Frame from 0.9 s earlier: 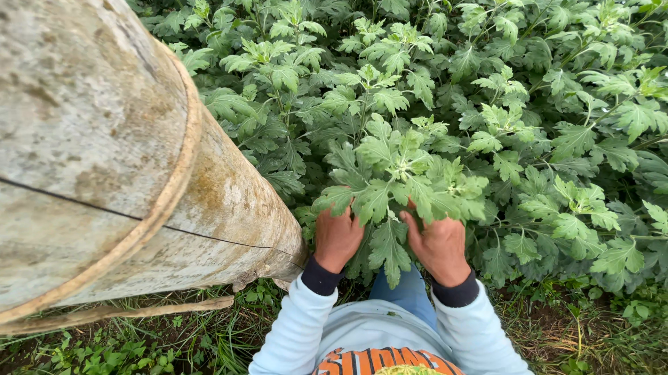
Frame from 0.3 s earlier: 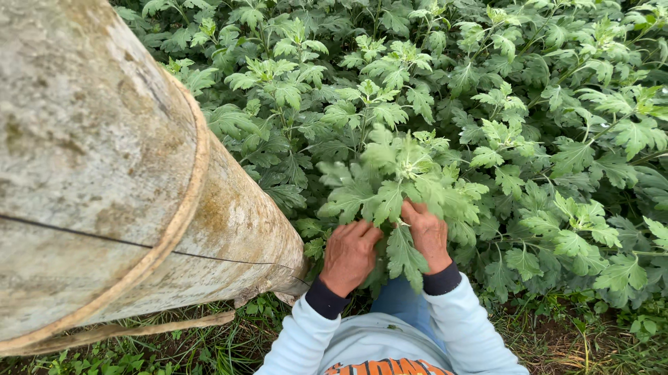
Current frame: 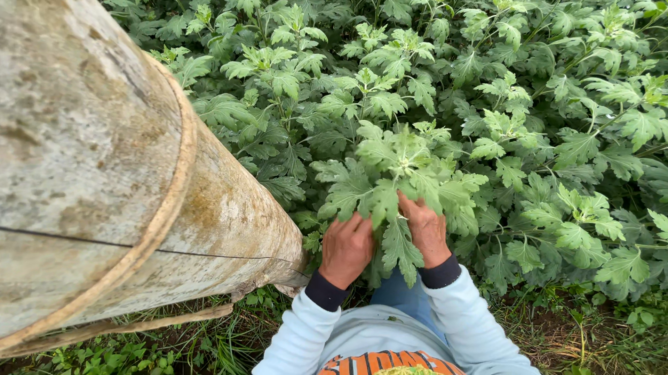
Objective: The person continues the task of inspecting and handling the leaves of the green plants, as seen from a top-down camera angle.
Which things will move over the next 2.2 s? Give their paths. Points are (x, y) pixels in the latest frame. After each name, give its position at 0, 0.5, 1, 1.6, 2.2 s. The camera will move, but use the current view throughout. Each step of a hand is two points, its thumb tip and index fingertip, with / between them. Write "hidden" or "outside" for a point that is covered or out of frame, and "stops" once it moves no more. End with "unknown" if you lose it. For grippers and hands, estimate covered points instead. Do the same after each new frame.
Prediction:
leafy green chrysanthemum stem: (395, 182) (398, 197) (385, 195) (378, 169) (348, 163)
left hand: (372, 230)/(374, 225) (370, 220)/(373, 205) (375, 218)/(363, 230) (392, 199)/(381, 196) (362, 182)/(357, 181)
right hand: (396, 212)/(401, 208) (396, 222)/(380, 210) (399, 216)/(390, 205) (390, 226)/(397, 209) (384, 213)/(379, 208)

